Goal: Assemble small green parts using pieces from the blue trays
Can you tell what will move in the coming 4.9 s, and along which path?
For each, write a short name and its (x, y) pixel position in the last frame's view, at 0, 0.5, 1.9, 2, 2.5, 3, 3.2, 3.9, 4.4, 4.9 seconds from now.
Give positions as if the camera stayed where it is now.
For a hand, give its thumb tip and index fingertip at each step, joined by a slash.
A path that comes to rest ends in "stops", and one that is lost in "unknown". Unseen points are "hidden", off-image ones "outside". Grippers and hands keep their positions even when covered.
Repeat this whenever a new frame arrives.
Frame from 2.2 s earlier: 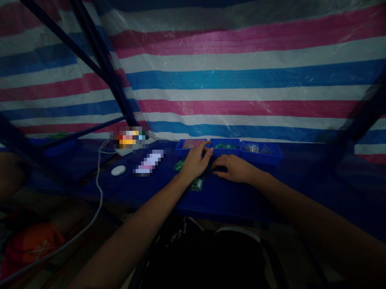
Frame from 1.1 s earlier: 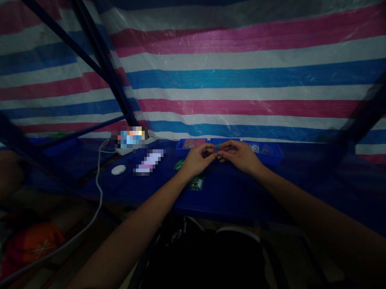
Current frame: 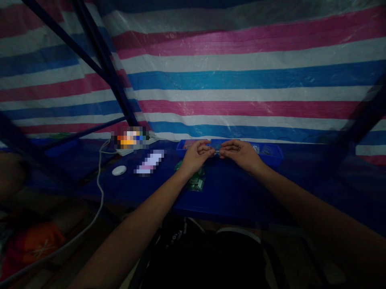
left hand: (216, 152)/(211, 143) (217, 155)/(214, 145) (218, 153)/(215, 146) (219, 154)/(216, 146) (221, 156)/(216, 145) (219, 155)/(216, 145) (216, 151)/(214, 146) (218, 152)/(221, 154) stops
right hand: (221, 152)/(223, 147) (223, 154)/(224, 149) (219, 154)/(218, 151) (219, 152)/(218, 148) (222, 153)/(222, 149) (223, 152)/(224, 150) (225, 147)/(228, 146) (224, 154)/(219, 153) (224, 151)/(216, 149) (242, 142)/(241, 136)

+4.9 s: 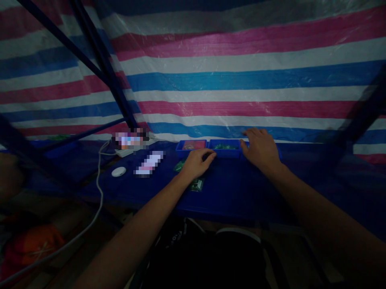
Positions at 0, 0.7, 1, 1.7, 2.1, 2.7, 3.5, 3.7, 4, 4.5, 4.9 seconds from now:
small clear bag of green parts: hidden hidden hidden (206, 173) (212, 168) (215, 151) (210, 152) (212, 151) (215, 150) stops
left hand: (217, 156)/(218, 154) (211, 149)/(215, 153) (213, 150)/(215, 154) (212, 150)/(213, 156) (211, 150)/(214, 154) (215, 156)/(213, 147) (214, 154)/(213, 149) (215, 155)/(213, 146) (215, 154)/(212, 146) (215, 155)/(216, 151) (215, 154)/(213, 144)
right hand: (240, 142)/(240, 137) (210, 182)/(202, 173) (209, 182)/(198, 177) (210, 180)/(205, 171) (218, 172)/(214, 169) (218, 157)/(219, 152) (218, 157)/(217, 152) (217, 155)/(218, 148) (219, 152)/(221, 151) (219, 153)/(219, 150) (218, 154)/(218, 145)

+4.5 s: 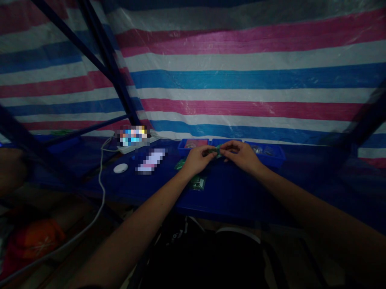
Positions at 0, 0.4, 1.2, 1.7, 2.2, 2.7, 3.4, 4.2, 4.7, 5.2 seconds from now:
small clear bag of green parts: (217, 153) (219, 151) (220, 151) (218, 149) (221, 149) (245, 132) (230, 146) (230, 146) hidden hidden
small clear bag of green parts: (198, 182) (198, 182) (198, 182) (198, 182) (198, 182) (198, 182) (198, 182) (218, 162) (219, 157) (220, 154)
left hand: (217, 154)/(219, 150) (218, 153)/(216, 143) (216, 150)/(217, 150) (220, 153)/(222, 150) (218, 153)/(218, 149) (211, 154)/(210, 157) (204, 148)/(203, 151) (219, 155)/(223, 153) (219, 153)/(217, 149) (224, 162)/(224, 155)
right hand: (222, 152)/(222, 149) (221, 153)/(221, 144) (229, 151)/(221, 150) (226, 150)/(223, 150) (225, 148)/(225, 143) (247, 133)/(246, 130) (211, 171)/(206, 168) (223, 164)/(218, 161) (221, 156)/(222, 149) (221, 151)/(222, 145)

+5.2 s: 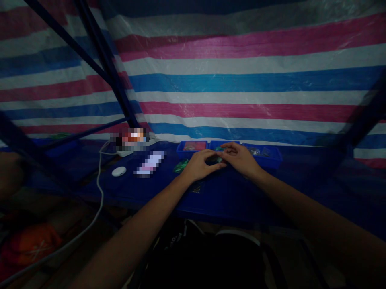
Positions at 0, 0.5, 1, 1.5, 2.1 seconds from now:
left hand: (223, 164)/(222, 157) (216, 154)/(214, 146) (217, 154)/(214, 146) (213, 154)/(215, 153) (217, 157)/(218, 156)

